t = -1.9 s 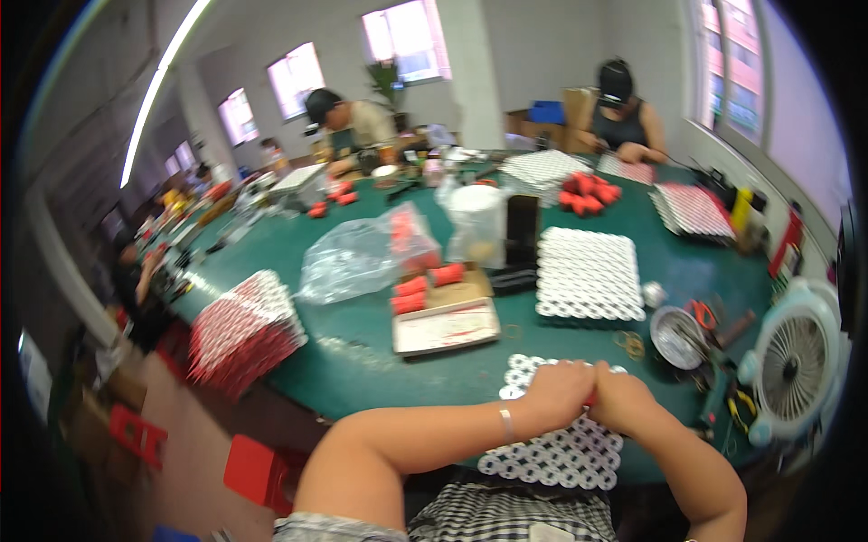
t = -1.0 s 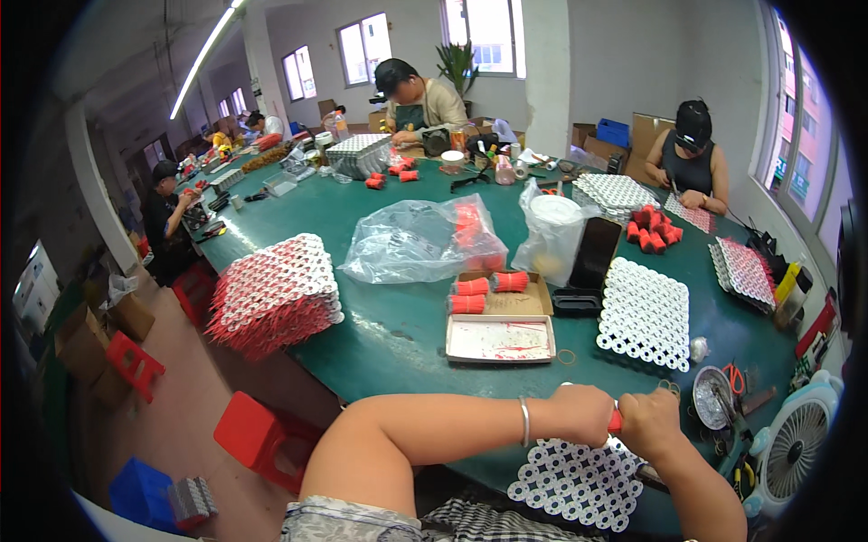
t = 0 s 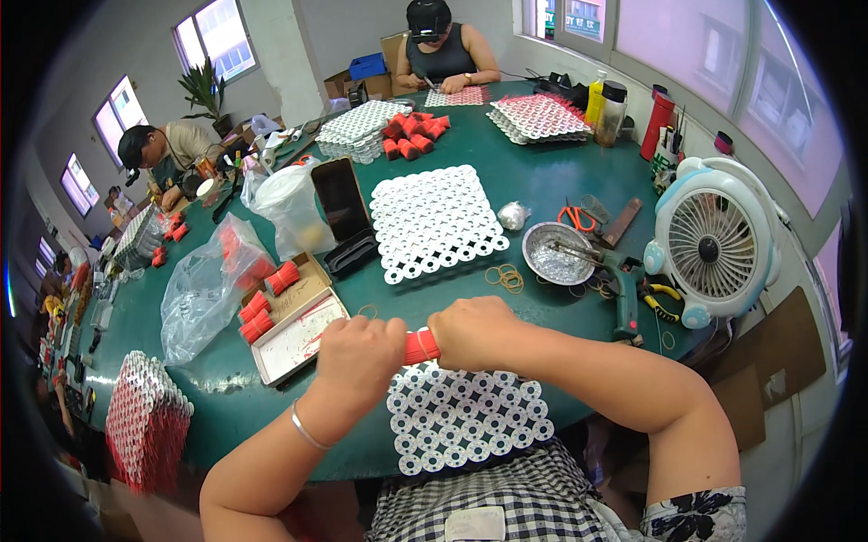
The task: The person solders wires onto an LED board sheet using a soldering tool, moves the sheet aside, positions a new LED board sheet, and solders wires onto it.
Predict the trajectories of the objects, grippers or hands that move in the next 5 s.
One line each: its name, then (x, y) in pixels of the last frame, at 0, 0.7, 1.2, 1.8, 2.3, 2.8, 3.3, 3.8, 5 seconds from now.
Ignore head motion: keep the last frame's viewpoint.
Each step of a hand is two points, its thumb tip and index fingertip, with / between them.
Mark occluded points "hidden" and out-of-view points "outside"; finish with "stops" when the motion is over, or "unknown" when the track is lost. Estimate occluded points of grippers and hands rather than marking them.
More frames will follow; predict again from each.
white LED board sheet: (465, 405) (465, 405) (465, 405) (465, 405) (465, 405) (460, 372) (459, 387) stops
bundle of red wires: (419, 347) (371, 339) (420, 376) (470, 445) (322, 310) (336, 315) (329, 322) (335, 318) (326, 319)
tan rubber band: (422, 346) (369, 354) (421, 390) hidden hidden hidden hidden hidden hidden
left hand: (388, 350)/(388, 337) (403, 358)/(373, 307) (446, 387)/(413, 341) (495, 468)/(487, 422) (321, 325)/(317, 306) (326, 315)/(325, 307) (316, 352)/(324, 300) (338, 342)/(338, 305) outside/(377, 536)
right hand: (455, 353)/(452, 342) (514, 312)/(531, 313) (449, 398)/(450, 389) (535, 260)/(539, 257) (537, 312)/(536, 303) (481, 419)/(479, 392) (489, 429)/(479, 405) (498, 431)/(485, 407) (531, 379)/(531, 352)

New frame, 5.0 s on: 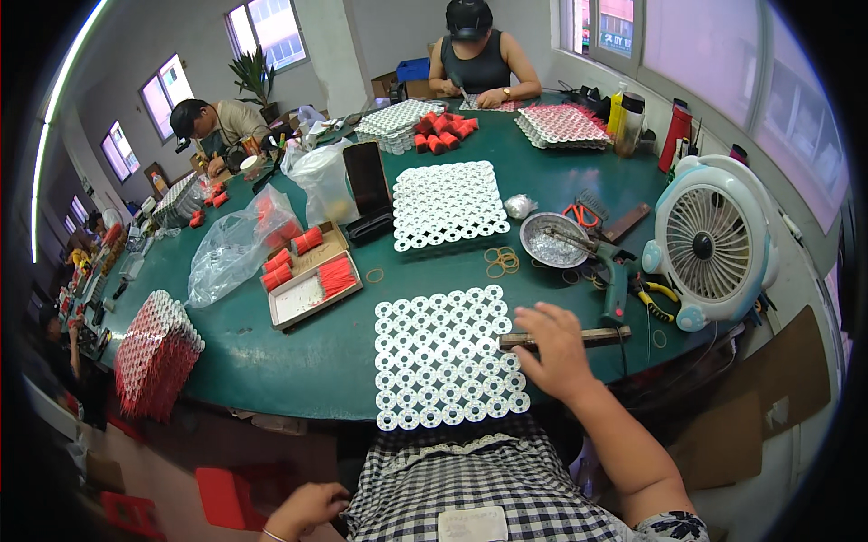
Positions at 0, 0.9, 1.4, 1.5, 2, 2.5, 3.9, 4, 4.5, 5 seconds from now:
green soldering gun: (612, 264) (612, 264) (612, 264) (612, 264) (612, 264) (617, 274) (527, 269) (490, 300) (501, 288) (540, 245)
small bunch of red wires: hidden hidden hidden hidden hidden hidden (420, 360) (434, 364) (376, 350) (377, 334)
left hand: (345, 505)/(346, 498) (296, 278)/(288, 270) (320, 266)/(312, 256) (339, 273)/(335, 260) (344, 282)/(347, 277) (346, 273)/(348, 272) (414, 365)/(430, 365) (434, 369)/(448, 371) (379, 345)/(393, 359) (176, 351)/(200, 379)
right hand: (515, 354)/(517, 326) (543, 361)/(548, 347) (541, 338)/(551, 307) (604, 385)/(598, 380) outside (633, 317)/(646, 311) (529, 320)/(532, 281) (483, 345)/(484, 307) (492, 327)/(490, 298) (537, 290)/(532, 267)

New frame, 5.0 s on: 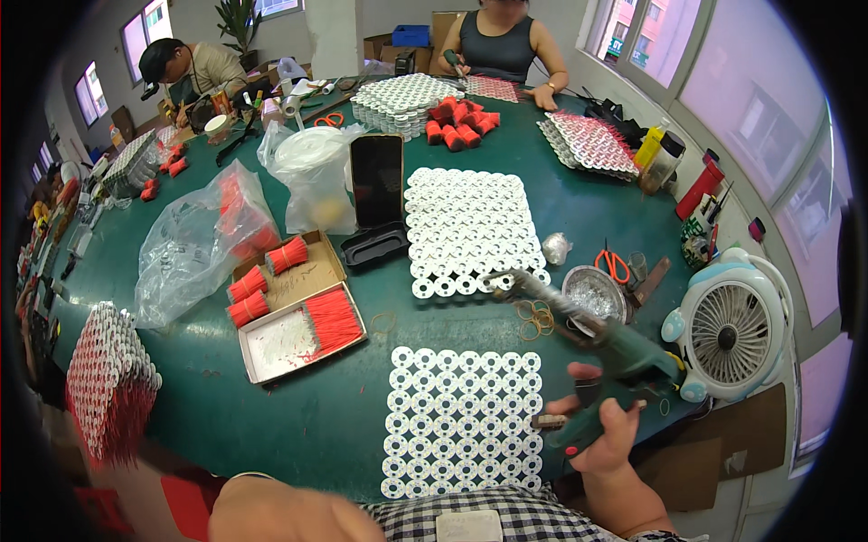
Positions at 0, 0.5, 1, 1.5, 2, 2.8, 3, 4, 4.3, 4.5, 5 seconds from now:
green soldering gun: (624, 352) (636, 316) (545, 369) (521, 397) (515, 400) (554, 378) (551, 387) (519, 407) (517, 408) (533, 398) (529, 418)
small bunch of red wires: (414, 422) (398, 387) (409, 371) (415, 367) (415, 365) (418, 377) (422, 383) (419, 372) (418, 373) (417, 373) (411, 386)
left hand: outside (395, 394)/(399, 384) (401, 380)/(400, 375) (403, 377)/(406, 370) (406, 374)/(405, 370) (406, 384)/(412, 377) (409, 390)/(413, 386) (408, 381)/(411, 370) unknown
right hand: (611, 402)/(597, 358) (636, 353)/(630, 325) (533, 414)/(525, 398) (510, 432)/(511, 414) (507, 435)/(510, 416) (547, 414)/(533, 389) (543, 425)/(529, 404) (515, 441)/(514, 419) (512, 444)/(514, 419) (512, 432)/(512, 410) (521, 452)/(518, 432)

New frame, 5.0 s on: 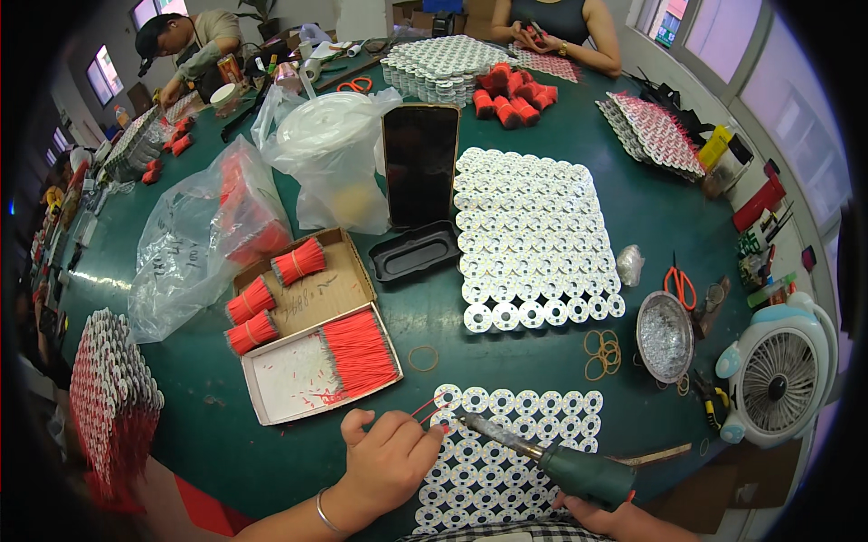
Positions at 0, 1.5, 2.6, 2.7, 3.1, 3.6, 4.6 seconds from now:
green soldering gun: (576, 472) (580, 476) (564, 485) (576, 483) (578, 484) (559, 491) (570, 497)
small bunch of red wires: (443, 430) (446, 435) (450, 435) (444, 435) (441, 448) (438, 446) (442, 456)
left hand: (431, 439)/(436, 436) (429, 446)/(436, 437) (434, 448)/(443, 438) (427, 449)/(436, 439) (423, 459)/(429, 456) (424, 457)/(428, 456) (427, 465)/(433, 462)
right hand: (559, 499)/(557, 476) (565, 503)/(557, 482) (544, 507)/(545, 483) (542, 509)/(546, 485) (564, 510)/(559, 484) (542, 519)/(543, 499) (552, 523)/(549, 512)

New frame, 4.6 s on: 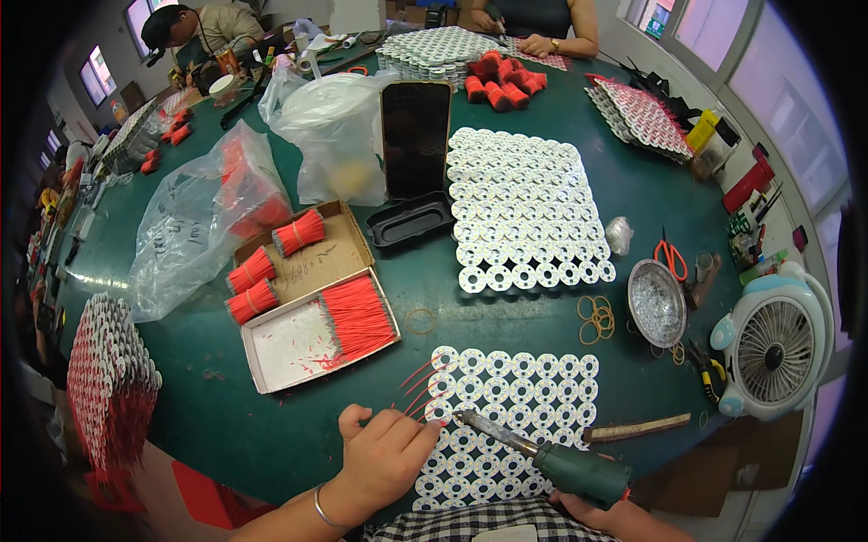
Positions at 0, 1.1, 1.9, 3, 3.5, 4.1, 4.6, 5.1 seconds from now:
green soldering gun: (571, 469) (579, 477) (551, 492) (553, 500) (574, 495) (546, 507) (553, 509) (559, 510)
small bunch of red wires: (439, 424) (429, 443) (431, 438) (438, 446) (436, 446) (431, 460) (429, 461) (430, 467)
left hand: (425, 434)/(431, 430) (412, 442)/(420, 439) (418, 450)/(424, 446) (421, 451)/(427, 451) (420, 453)/(426, 451) (414, 471)/(422, 468) (413, 467)/(422, 468) (418, 473)/(426, 471)
right hand: (554, 496)/(550, 485) (555, 505)/(555, 480) (532, 516)/(539, 493) (531, 523)/(538, 502) (541, 513)/(535, 500) (530, 525)/(523, 511) (535, 520)/(527, 510) (543, 522)/(534, 519)

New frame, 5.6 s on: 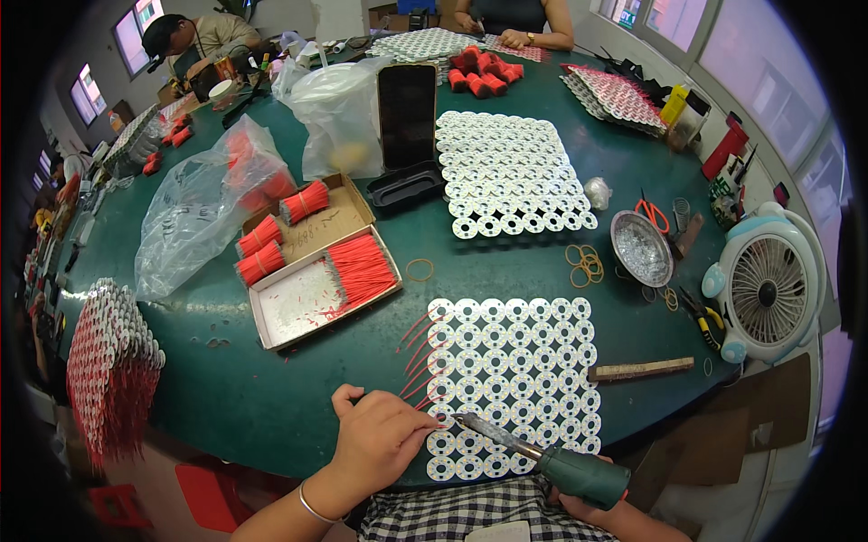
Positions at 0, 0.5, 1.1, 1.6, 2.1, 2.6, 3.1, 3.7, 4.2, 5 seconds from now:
green soldering gun: (574, 473) (566, 477) (602, 458) (585, 471) (567, 478) (580, 477) (572, 485) (626, 391) (620, 377) (626, 386)
small bunch of red wires: (438, 425) (443, 426) (441, 427) (433, 443) (435, 444) (434, 445) (443, 451) hidden hidden hidden
left hand: (427, 432)/(433, 428) (427, 432)/(435, 430) (427, 431)/(433, 431) (413, 457)/(428, 452) (419, 457)/(431, 452) (424, 459)/(432, 454) (430, 464)/(436, 458) (430, 464)/(435, 453) (364, 258)/(360, 250) (367, 259)/(368, 256)
right hand: (555, 491)/(547, 483) (551, 492)/(544, 482) (577, 488)/(568, 462) (565, 497)/(557, 480) (554, 495)/(546, 479) (564, 495)/(556, 486) (558, 501)/(552, 486) (618, 429)/(603, 397) (610, 414)/(599, 379) (618, 421)/(605, 388)

